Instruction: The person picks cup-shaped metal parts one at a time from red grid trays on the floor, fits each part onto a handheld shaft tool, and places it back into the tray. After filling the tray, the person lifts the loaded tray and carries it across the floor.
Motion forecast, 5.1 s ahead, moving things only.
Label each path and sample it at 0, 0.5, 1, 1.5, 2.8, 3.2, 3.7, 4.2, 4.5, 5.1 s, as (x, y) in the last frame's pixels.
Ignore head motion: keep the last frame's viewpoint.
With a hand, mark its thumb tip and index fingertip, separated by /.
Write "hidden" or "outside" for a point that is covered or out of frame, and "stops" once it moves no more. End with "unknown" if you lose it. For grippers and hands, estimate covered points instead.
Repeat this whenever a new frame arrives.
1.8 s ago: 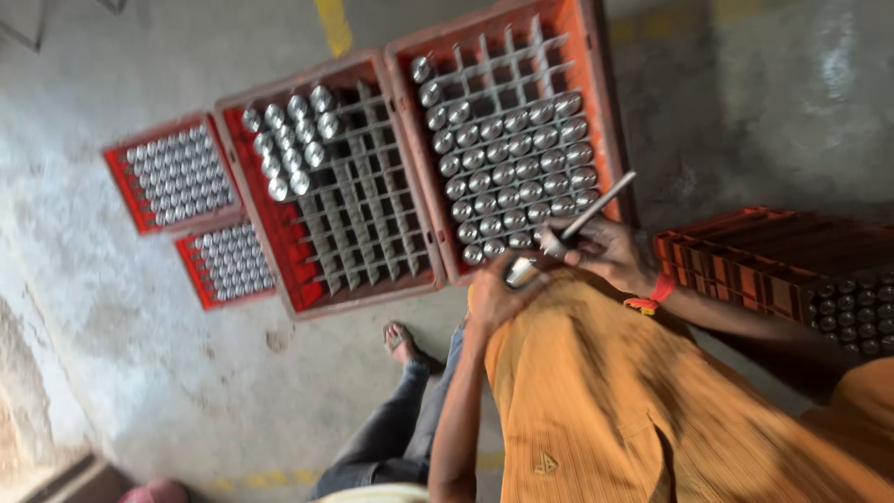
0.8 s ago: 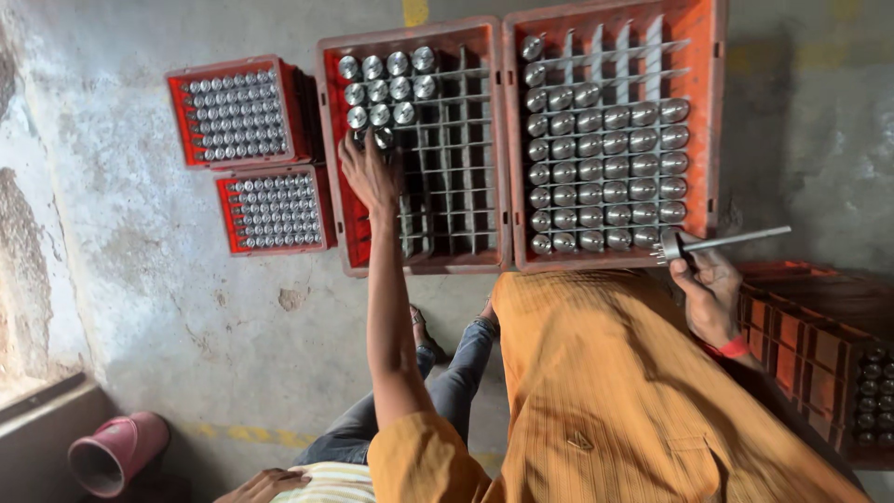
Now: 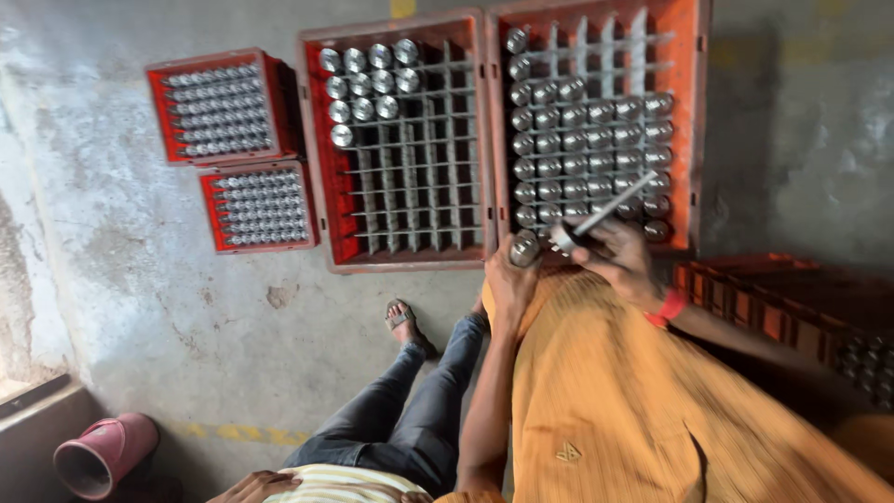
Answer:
metal shaft tool with pronged head: (592, 221) (610, 228) (729, 192) (689, 231) (614, 254) (731, 195) (708, 240) (707, 234) (674, 232) (602, 212)
cup-shaped metal part: (524, 250) (581, 260) (585, 94) (590, 77) (590, 77) (590, 77) (589, 86) (602, 86) stops
cup-shaped metal part: (342, 136) (342, 136) (342, 136) (342, 136) (577, 278) (590, 143) (631, 82) stops
cup-shaped metal part: (387, 106) (387, 106) (387, 106) (387, 106) (387, 106) (387, 106) (387, 106) (387, 106) (388, 106) (517, 242)
left hand: (541, 249)/(529, 240) (602, 273)/(574, 254) (584, 107)/(593, 63) (412, 149)/(384, 125) (594, 296)/(583, 273) (591, 160)/(569, 117) (575, 93)/(579, 50) (415, 122)/(394, 94) (404, 98)/(378, 89) (544, 236)/(530, 227)
right hand: (575, 255)/(572, 226) (601, 264)/(588, 231) (697, 213)/(709, 184) (663, 248)/(665, 223) (595, 290)/(584, 253) (699, 211)/(701, 194) (677, 256)/(681, 233) (674, 253)/(679, 227) (647, 258)/(651, 229) (584, 248)/(578, 215)

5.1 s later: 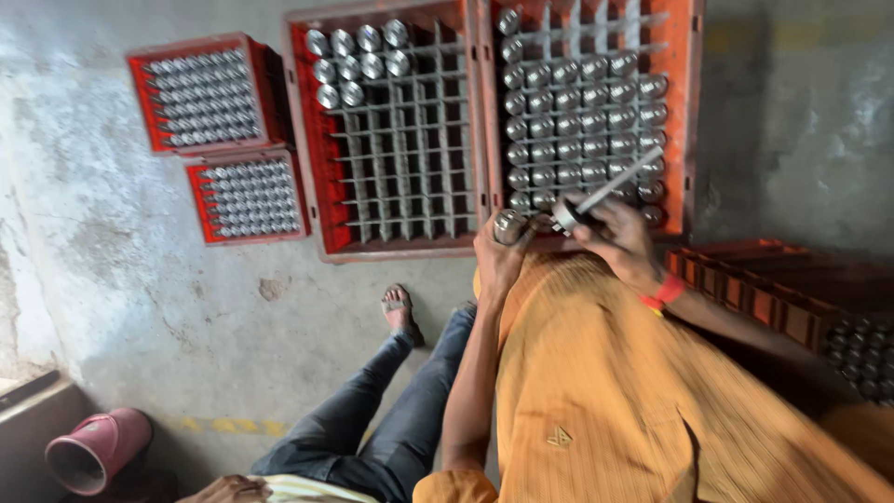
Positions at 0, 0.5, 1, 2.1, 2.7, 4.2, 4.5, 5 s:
metal shaft tool with pronged head: (595, 197) (613, 224) (729, 197) (616, 233) (610, 221) (693, 226) (706, 232) (662, 227)
cup-shaped metal part: (510, 228) (578, 256) (646, 69) (654, 59) stops
cup-shaped metal part: (352, 94) (352, 94) (352, 94) (360, 93) (467, 216) (538, 48) stops
cup-shaped metal part: (328, 96) (328, 96) (328, 96) (328, 96) (328, 96) (328, 96) (328, 96) (359, 184)
left hand: (537, 222)/(523, 213) (595, 274)/(583, 247) (627, 81)/(645, 36) (376, 84)/(342, 71) (490, 202)/(482, 223) (446, 107)/(446, 72) (351, 96)/(309, 79) (365, 170)/(363, 167)
right hand: (577, 234)/(571, 200) (597, 263)/(588, 228) (691, 217)/(703, 190) (602, 259)/(596, 241) (593, 254)/(589, 227) (663, 250)/(670, 222) (674, 250)/(680, 227) (639, 254)/(641, 225)

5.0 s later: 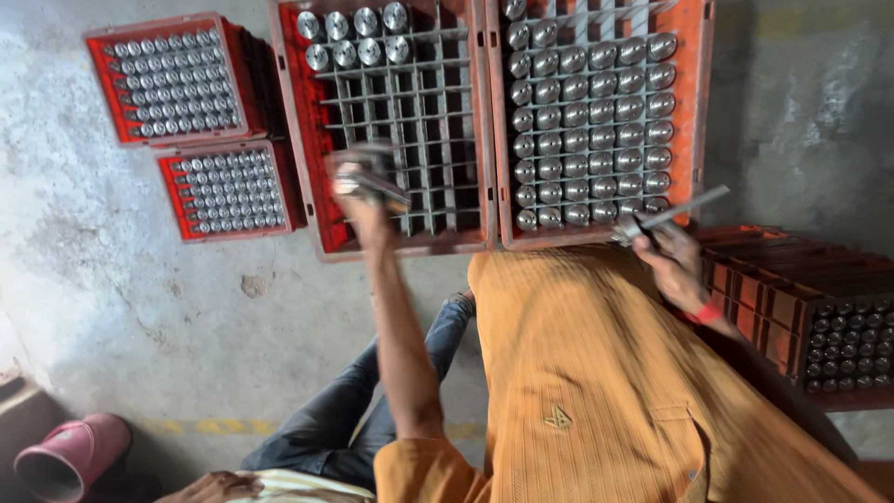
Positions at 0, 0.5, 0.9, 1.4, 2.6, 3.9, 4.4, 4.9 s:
metal shaft tool with pronged head: (659, 217) (601, 223) (667, 190) (714, 211) (620, 202) (695, 211) (688, 198) (640, 188)
cup-shaped metal part: (355, 177) (558, 257) (561, 224) (522, 7) outside stops
cup-shaped metal part: (397, 49) (397, 49) (397, 49) (397, 49) (517, 204) (572, 28) stops
cup-shaped metal part: (370, 52) (370, 52) (370, 52) (370, 52) (370, 52) (370, 52) (369, 43) (483, 205)
left hand: (361, 162)/(357, 159) (568, 263)/(553, 245) (584, 239)/(553, 206) (488, 35)/outside (537, 195)/(529, 205) (505, 77)/(507, 44) (388, 40)/(355, 15) (504, 189)/(500, 191)
right hand: (636, 244)/(638, 215) (584, 260)/(575, 220) (642, 224)/(643, 188) (676, 230)/(687, 203) (596, 237)/(597, 203) (666, 230)/(670, 210) (658, 222)/(662, 197) (620, 218)/(619, 191)

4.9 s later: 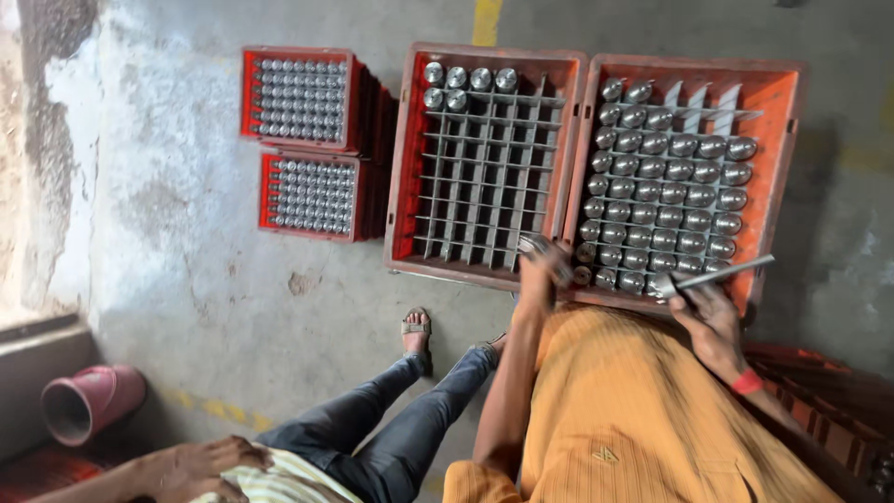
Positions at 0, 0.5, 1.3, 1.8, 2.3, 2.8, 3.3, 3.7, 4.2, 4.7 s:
metal shaft tool with pronged head: (698, 278) (669, 281) (808, 300) (771, 319) (755, 353) (680, 274) (661, 289) (824, 270) (739, 295) (675, 295)
cup-shaped metal part: (545, 256) (622, 306) (661, 100) (668, 97) stops
cup-shaped metal part: (506, 80) (506, 80) (506, 80) (506, 80) (498, 97) (587, 289) (628, 309) (670, 139) (690, 124) (690, 124)
left hand: (564, 248)/(560, 250) (637, 326)/(628, 311) (629, 124)/(656, 71) (506, 115)/(482, 87) (504, 111)/(479, 91) (597, 297)/(584, 284) (640, 330)/(629, 302) (667, 155)/(663, 109) (570, 186)/(562, 172) (472, 120)/(446, 89)
right hand: (673, 303)/(676, 276) (647, 312)/(637, 277) (768, 305)/(783, 283) (730, 329)/(743, 307) (719, 363)/(733, 341) (654, 302)/(655, 271) (644, 321)/(639, 285) (776, 278)/(793, 258) (721, 305)/(714, 295) (658, 319)/(657, 294)

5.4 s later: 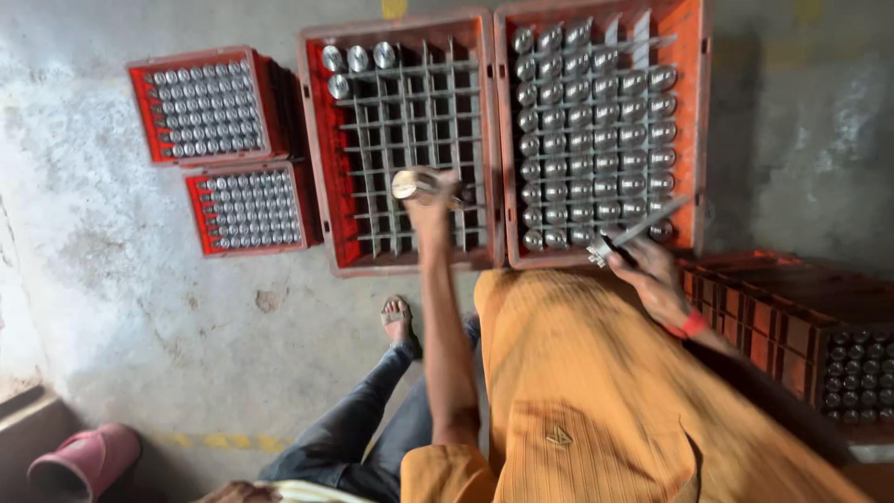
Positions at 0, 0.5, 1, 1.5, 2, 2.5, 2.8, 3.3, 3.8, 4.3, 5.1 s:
metal shaft tool with pronged head: (626, 235) (600, 228) (646, 215) (804, 208) (714, 228) (660, 221) (665, 240) (608, 221) (649, 224) (739, 211) (645, 231)
cup-shaped metal part: (415, 186) (552, 256) (606, 243) (592, 83) (608, 30) stops
cup-shaped metal part: (339, 87) (339, 87) (339, 87) (339, 87) (339, 87) (343, 84) (340, 134) (566, 253) (620, 247) (622, 60) (636, 56)
left hand: (448, 179)/(425, 173) (558, 262)/(545, 248) (609, 253)/(597, 228) (581, 112)/(573, 71) (453, 105)/(418, 81) (369, 74)/(340, 73) (365, 132)/(337, 127) (579, 264)/(561, 248) (623, 274)/(607, 243) (609, 67)/(633, 36) (412, 68)/(372, 44)
right hand: (610, 258)/(608, 234) (581, 258)/(581, 224) (630, 245)/(623, 216) (757, 220)/(777, 198) (683, 244)/(688, 222) (661, 236)/(655, 226) (664, 255)/(649, 238) (590, 258)/(586, 218) (632, 257)/(628, 225) (705, 228)/(715, 208) (628, 260)/(624, 238)

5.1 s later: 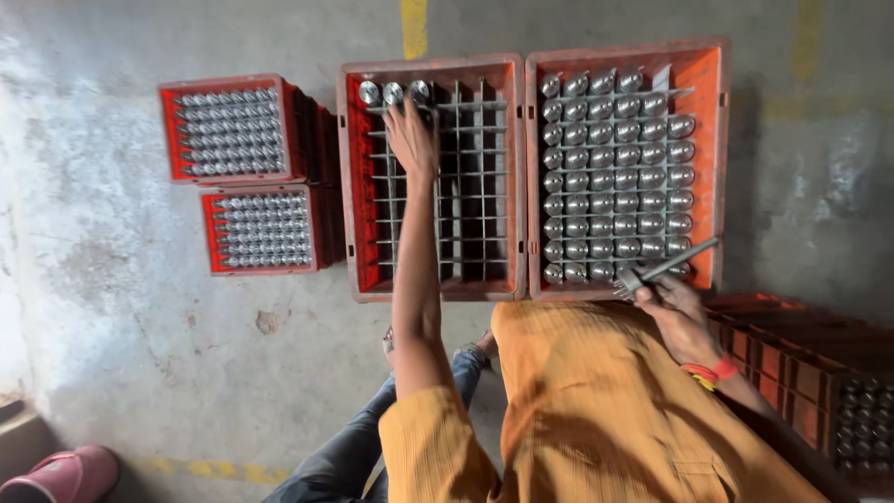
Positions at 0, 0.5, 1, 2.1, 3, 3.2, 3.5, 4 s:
metal shaft tool with pronged head: (657, 270) (681, 308) (635, 268) (711, 277) (701, 301) (672, 285) (616, 251) (632, 265)
cup-shaped metal part: (419, 92) (414, 178) (597, 298) (657, 81) (657, 81) (657, 81) (657, 81) hidden
cup-shaped metal part: (394, 94) (394, 94) (394, 94) (394, 94) (395, 102) (403, 177) (550, 281) (602, 293)
left hand: (438, 105)/(402, 82) (439, 180)/(411, 164) (614, 313)/(592, 293) (582, 130)/(575, 116) (399, 112)/(374, 87) (430, 184)/(395, 161) (557, 283)/(544, 278) (620, 305)/(598, 285)
right hand: (640, 297)/(636, 275) (664, 325)/(659, 317) (618, 304)/(610, 270) (682, 291)/(689, 271) (672, 317)/(677, 295) (647, 307)/(653, 282) (598, 285)/(594, 253) (619, 299)/(610, 265)

